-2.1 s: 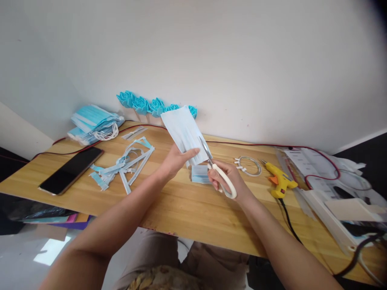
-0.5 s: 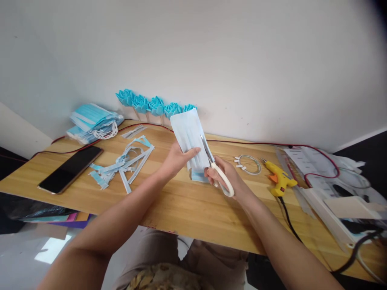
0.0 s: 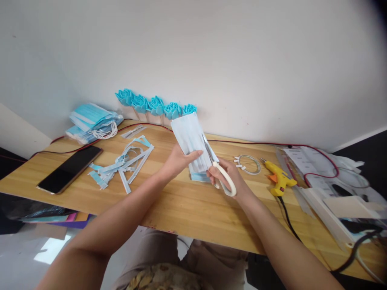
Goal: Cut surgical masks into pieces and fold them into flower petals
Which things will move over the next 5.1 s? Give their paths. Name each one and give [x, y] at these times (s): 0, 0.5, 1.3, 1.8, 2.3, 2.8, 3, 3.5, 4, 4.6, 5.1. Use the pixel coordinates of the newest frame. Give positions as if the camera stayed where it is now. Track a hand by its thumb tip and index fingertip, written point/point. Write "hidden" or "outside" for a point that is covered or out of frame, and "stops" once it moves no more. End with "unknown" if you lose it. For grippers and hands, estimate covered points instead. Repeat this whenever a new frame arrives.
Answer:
light blue surgical mask: [192, 143] [191, 141] [191, 142] [187, 143] [193, 152] [194, 151] [193, 151] [193, 151] [192, 152] stops
left hand: [204, 151]/[199, 145] [205, 150]/[199, 144] [204, 150]/[199, 144] [196, 142]/[192, 137] [205, 151]/[198, 145] [204, 149]/[198, 144] [204, 149]/[198, 144] [202, 146]/[196, 142] [201, 146]/[194, 141] [195, 142]/[182, 124] [194, 142]/[183, 124]
right hand: [206, 167]/[209, 170] [207, 166]/[212, 173] [204, 170]/[212, 174] [203, 171]/[201, 156] [205, 169]/[206, 148] [207, 167]/[204, 149] stops

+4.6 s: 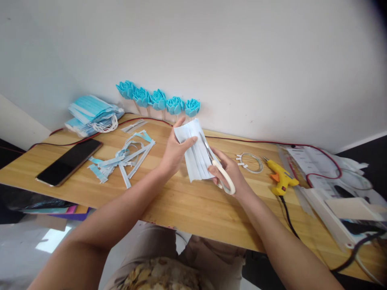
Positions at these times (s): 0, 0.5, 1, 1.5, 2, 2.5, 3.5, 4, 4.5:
light blue surgical mask: [193, 150] [193, 150] [194, 151] [194, 151] [196, 155] [199, 157] stops
left hand: [198, 137]/[185, 119] [197, 137]/[186, 119] [199, 135]/[196, 131] [199, 136]/[195, 135] [204, 142]/[200, 142] [205, 141]/[202, 144] [204, 141]/[199, 145] stops

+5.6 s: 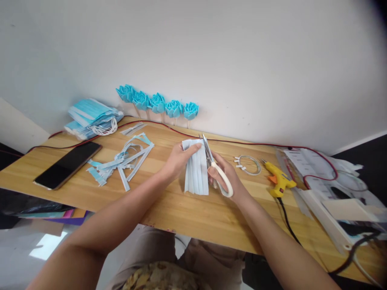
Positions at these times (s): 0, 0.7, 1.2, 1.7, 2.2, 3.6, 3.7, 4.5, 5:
white-handled scissors: [214, 165] [214, 165] [215, 165] [214, 164] hidden [232, 140] [236, 134] [221, 111] [203, 116]
light blue surgical mask: [196, 166] [197, 167] [197, 168] [197, 168] [191, 153] [193, 175] [199, 173] [183, 153] [166, 149]
left hand: [204, 144]/[198, 151] [205, 146]/[199, 152] [205, 146]/[198, 151] [205, 145]/[197, 151] [192, 134]/[190, 136] [200, 140]/[210, 136] [209, 156]/[215, 146] [209, 151]/[214, 149] [195, 134]/[194, 141]

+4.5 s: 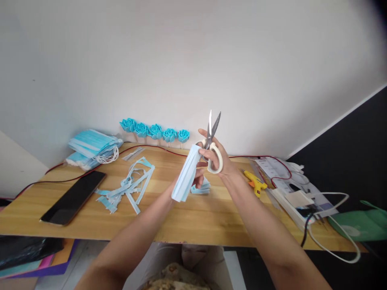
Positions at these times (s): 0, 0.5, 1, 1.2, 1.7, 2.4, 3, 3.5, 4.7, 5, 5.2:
white-handled scissors: [211, 143] [199, 146] [239, 137] [242, 143] [229, 155] [224, 148] [226, 141] [225, 147] [219, 160] stops
light blue surgical mask: [187, 173] [175, 172] [205, 156] [208, 163] [200, 179] [204, 173] [207, 164] [199, 161] stops
thin mask edge strip: hidden hidden [154, 167] [133, 180] hidden hidden hidden hidden hidden hidden hidden
left hand: [206, 170]/[208, 167] [194, 158]/[193, 162] [147, 173]/[147, 175] [132, 181]/[131, 177] [146, 183]/[142, 171] [185, 171]/[206, 185] [182, 175]/[205, 187] [174, 167]/[193, 168] [185, 159]/[188, 159] [185, 167]/[186, 156] [183, 166]/[185, 157]
right hand: [200, 150]/[199, 131] [188, 152]/[192, 136] [221, 145]/[232, 124] [223, 151]/[232, 131] [216, 162]/[219, 144] [212, 157]/[212, 136] [214, 149]/[213, 130] [213, 154]/[210, 138] [211, 163]/[209, 155] stops

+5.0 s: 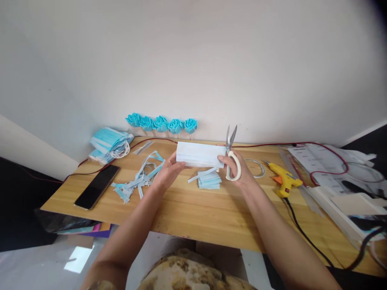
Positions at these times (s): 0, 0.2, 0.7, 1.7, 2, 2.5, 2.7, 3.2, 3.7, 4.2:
left hand: [186, 163]/[188, 150] [185, 161]/[188, 151] [184, 163]/[190, 152] [181, 154]/[188, 156] [182, 157]/[184, 154] [171, 149]/[185, 158] [177, 153]/[185, 166] [180, 154]/[183, 159] [178, 152]/[181, 155] [188, 161]/[187, 153]

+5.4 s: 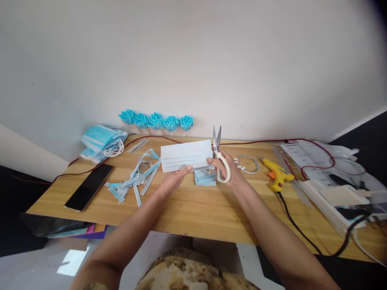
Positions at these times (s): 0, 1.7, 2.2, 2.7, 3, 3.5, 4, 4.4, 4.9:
white-handled scissors: [218, 154] [206, 163] stops
light blue surgical mask: [186, 155] hidden [176, 146] [177, 147] [177, 147] [177, 148] [178, 148] [178, 148] [175, 149]
right hand: [207, 160]/[206, 151] [199, 163]/[193, 158] [201, 166]/[195, 162] [202, 166]/[195, 161] [202, 166]/[195, 160] [202, 165]/[196, 160] [202, 166]/[196, 160] [201, 166]/[197, 160] [200, 168]/[195, 163]

